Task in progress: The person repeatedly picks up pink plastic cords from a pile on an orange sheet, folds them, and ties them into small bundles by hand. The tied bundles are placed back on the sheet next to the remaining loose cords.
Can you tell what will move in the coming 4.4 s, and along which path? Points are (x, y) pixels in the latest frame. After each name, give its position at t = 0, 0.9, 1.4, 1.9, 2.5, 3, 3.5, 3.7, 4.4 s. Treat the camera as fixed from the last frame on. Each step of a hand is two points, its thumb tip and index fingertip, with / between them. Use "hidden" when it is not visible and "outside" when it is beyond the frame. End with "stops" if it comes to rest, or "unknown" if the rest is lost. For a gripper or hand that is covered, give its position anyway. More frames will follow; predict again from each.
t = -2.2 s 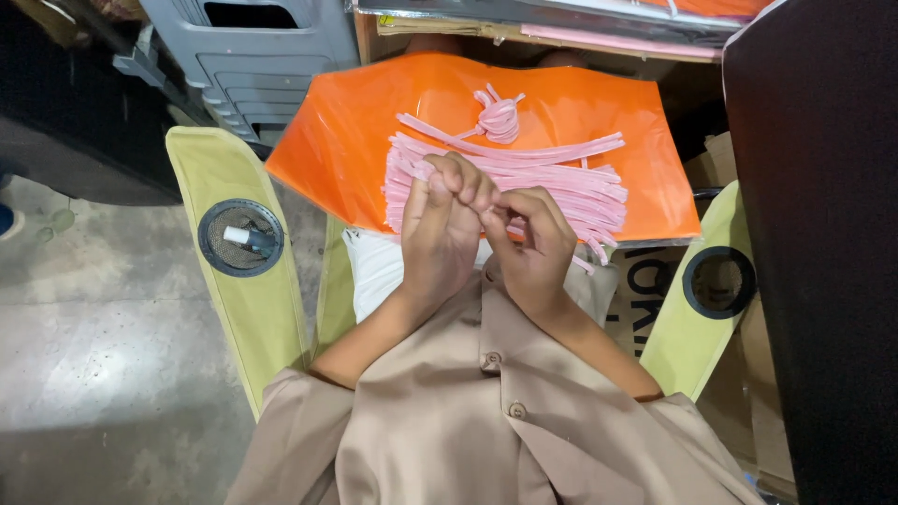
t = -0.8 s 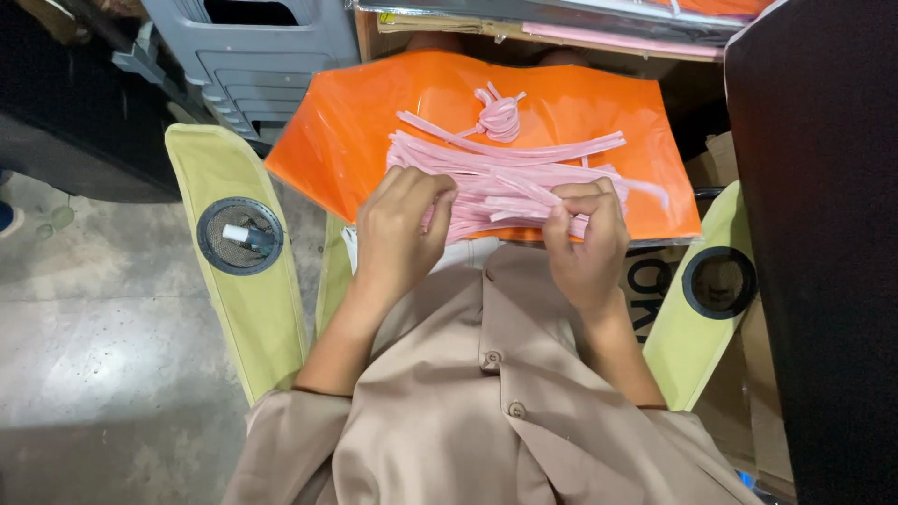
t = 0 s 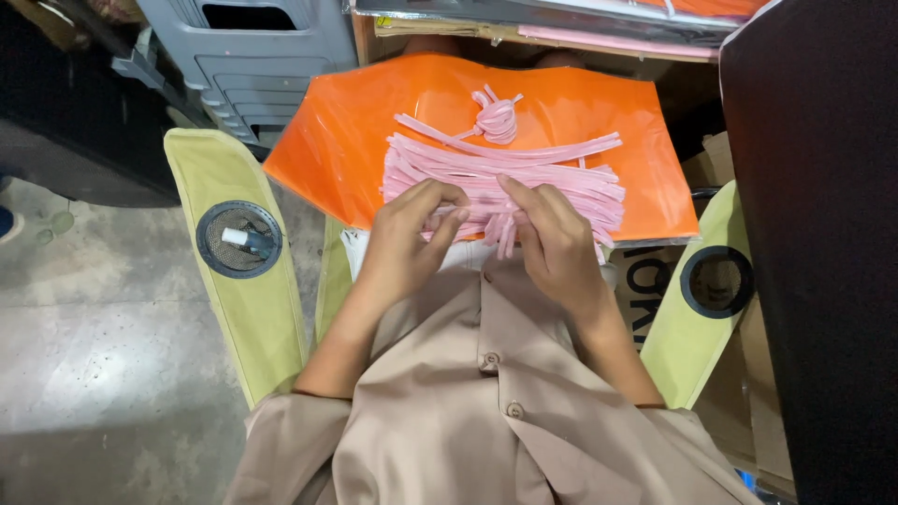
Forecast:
folded pink cord bundle: (498, 224) (455, 218) (439, 226) (460, 244) (472, 258) (474, 229) (476, 243) (492, 244) (516, 211)
single pink cord: (470, 209) (428, 187) (486, 219) (505, 250) (510, 267) (514, 241) (505, 252) (507, 196) (454, 164)
left hand: (462, 217)/(466, 208) (345, 154)/(358, 157) (331, 165)/(336, 154) (411, 177)/(432, 176) (427, 193)/(451, 190) (398, 188)/(421, 189) (478, 176)/(504, 167) (500, 188)/(523, 174) (393, 128)/(424, 131)
right hand: (520, 211)/(502, 184) (532, 221)/(516, 215) (632, 239)/(624, 227) (589, 185)/(570, 170) (621, 199)/(578, 189) (647, 184)/(613, 178) (528, 205)/(522, 201) (502, 206)/(506, 207) (516, 224)/(497, 173)

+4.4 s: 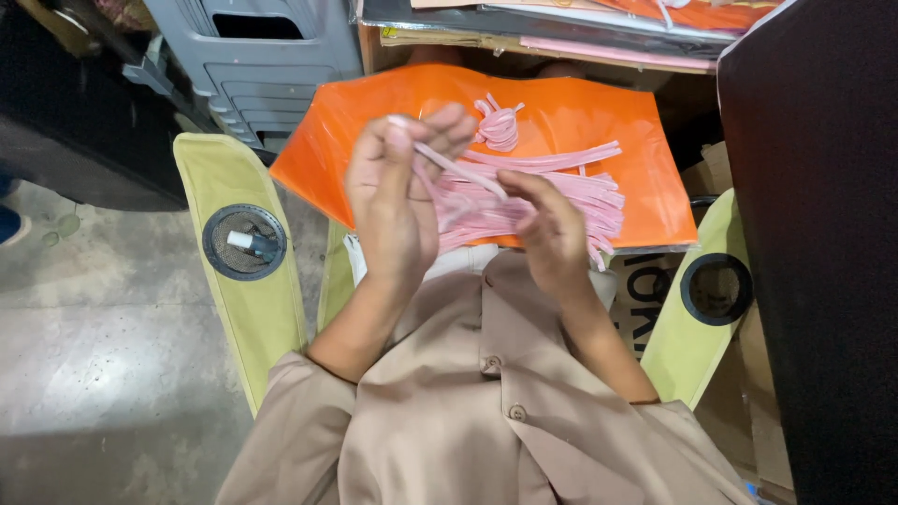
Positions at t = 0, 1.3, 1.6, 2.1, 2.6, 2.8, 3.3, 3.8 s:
folded pink cord bundle: (516, 215) (459, 243) (446, 243) (435, 246) (423, 247) (426, 249) (503, 211) (479, 205)
single pink cord: (456, 168) (413, 187) (408, 187) (380, 198) (325, 184) (339, 198) (495, 98) (522, 107)
left hand: (397, 133)/(428, 136) (348, 125)/(374, 124) (351, 127)/(380, 129) (304, 138)/(335, 136) (213, 116)/(242, 110) (110, 104)/(138, 86) (513, 201)/(531, 199) (481, 196)/(487, 226)
right hand: (516, 227)/(498, 178) (464, 247)/(441, 232) (451, 251)/(463, 277) (447, 253)/(456, 276) (451, 259)/(453, 282) (456, 268)/(463, 296) (492, 239)/(477, 263) (516, 222)/(515, 196)

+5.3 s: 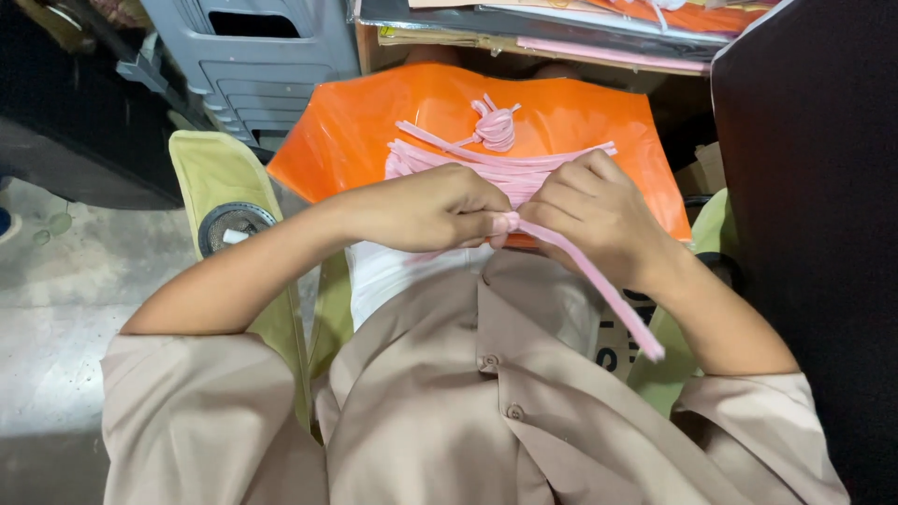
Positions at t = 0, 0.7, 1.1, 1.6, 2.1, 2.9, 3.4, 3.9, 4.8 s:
folded pink cord bundle: (511, 222) (515, 191) (516, 202) (506, 184) (494, 158) (474, 180) (469, 186) (466, 191) (477, 188)
single pink cord: (589, 274) (556, 206) (533, 181) (477, 90) (436, 66) (380, 113) (372, 91) (368, 110) hidden
left hand: (502, 223)/(491, 252) (491, 195)/(486, 212) (497, 205)/(493, 216) (490, 194)/(497, 200) (497, 144)/(520, 139) (489, 160)/(493, 173) (479, 168)/(491, 175) (484, 172)/(490, 185) (456, 160)/(460, 159)
right hand: (521, 223)/(526, 218) (546, 179)/(528, 182) (518, 199)/(536, 214) (522, 177)/(519, 185) (513, 182)/(505, 192) (473, 212)/(469, 243) (469, 218)/(464, 248) (470, 223)/(467, 261) (480, 211)/(478, 248)

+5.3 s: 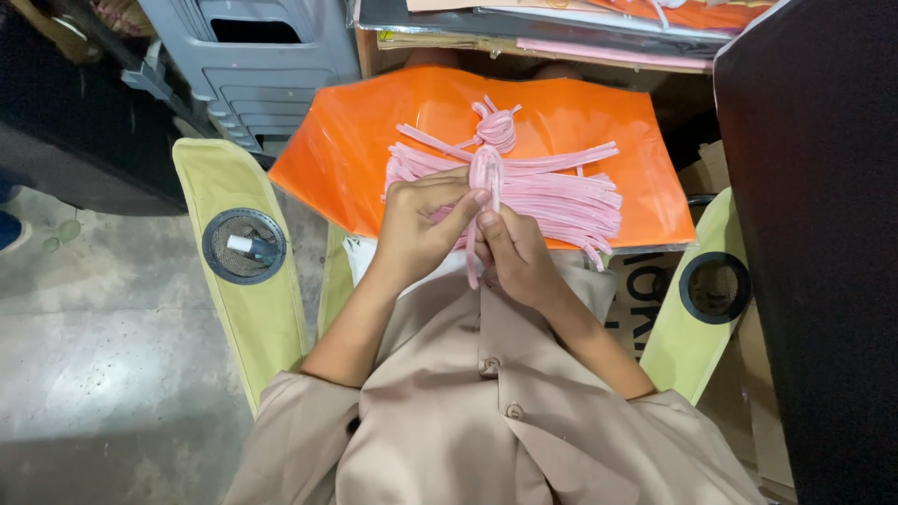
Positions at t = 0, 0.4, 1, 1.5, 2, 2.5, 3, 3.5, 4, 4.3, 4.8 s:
folded pink cord bundle: (485, 175) (485, 187) (443, 221) (427, 213) (423, 211) (431, 211) (500, 221) (503, 213) (498, 210) (515, 240) (494, 178)
left hand: (482, 197)/(490, 201) (491, 199)/(497, 208) (499, 213)/(528, 132) (460, 175)/(471, 97) (491, 192)/(523, 125) (493, 207)/(518, 143) (506, 223)/(508, 243) (496, 211)/(460, 241) (490, 206)/(450, 225) (495, 243)/(471, 253) (483, 176)/(498, 192)
right hand: (484, 213)/(476, 258) (490, 222)/(485, 256) (488, 241)/(487, 249) (466, 232)/(477, 194) (492, 199)/(502, 219) (491, 206)/(489, 203) (525, 213)/(529, 220) (603, 202)/(606, 172) (572, 204)/(560, 213) (530, 201)/(550, 206) (515, 216)/(520, 214)

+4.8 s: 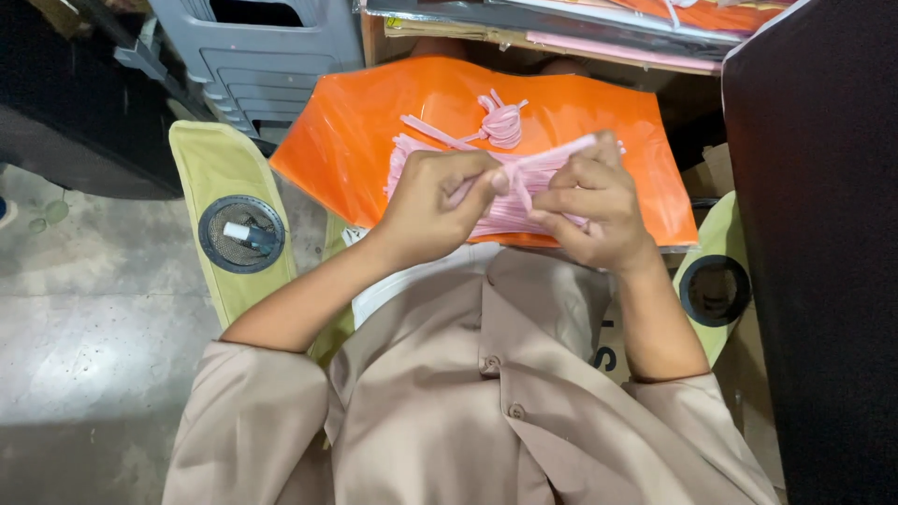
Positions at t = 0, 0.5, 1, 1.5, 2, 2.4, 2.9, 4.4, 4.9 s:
folded pink cord bundle: (508, 175) (534, 233) (507, 172) (528, 215) (510, 188) (509, 190) (510, 203) (523, 160) (529, 204)
left hand: (498, 174)/(511, 191) (525, 235)/(521, 251) (495, 179)/(499, 192) (503, 214)/(501, 220) (493, 200)/(487, 206) (496, 195)/(486, 205) (489, 191)/(477, 197) (517, 182)/(521, 177) (512, 225)/(510, 214)
right hand: (528, 216)/(532, 213) (541, 208)/(543, 212) (528, 169)/(525, 186) (525, 217)/(532, 224) (515, 192)/(516, 177) (516, 188)/(514, 185) (505, 200)/(499, 197) (534, 213)/(528, 229) (522, 220)/(528, 228)

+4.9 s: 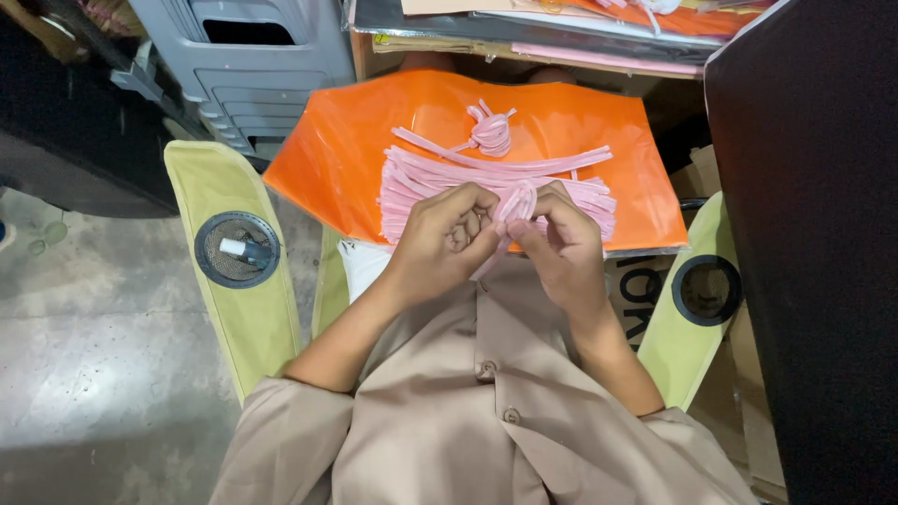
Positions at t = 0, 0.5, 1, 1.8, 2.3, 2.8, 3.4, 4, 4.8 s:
folded pink cord bundle: (514, 208) (517, 219) (494, 233) (482, 233) (454, 182) (491, 258) (481, 267) (484, 258) (502, 227)
left hand: (498, 229)/(496, 218) (510, 233)/(511, 234) (505, 223)/(518, 194) (494, 206)/(522, 188) (457, 179)/(478, 184) (490, 261)/(473, 289) (489, 271)/(475, 296) (486, 260)/(468, 290) (476, 240)/(467, 258)
right hand: (507, 224)/(513, 231) (518, 232)/(524, 250) (491, 248)/(505, 258) (457, 256)/(471, 271) (497, 238)/(492, 250) (499, 258)/(503, 233) (506, 261)/(515, 259) (510, 256)/(518, 224) (529, 218)/(521, 226)

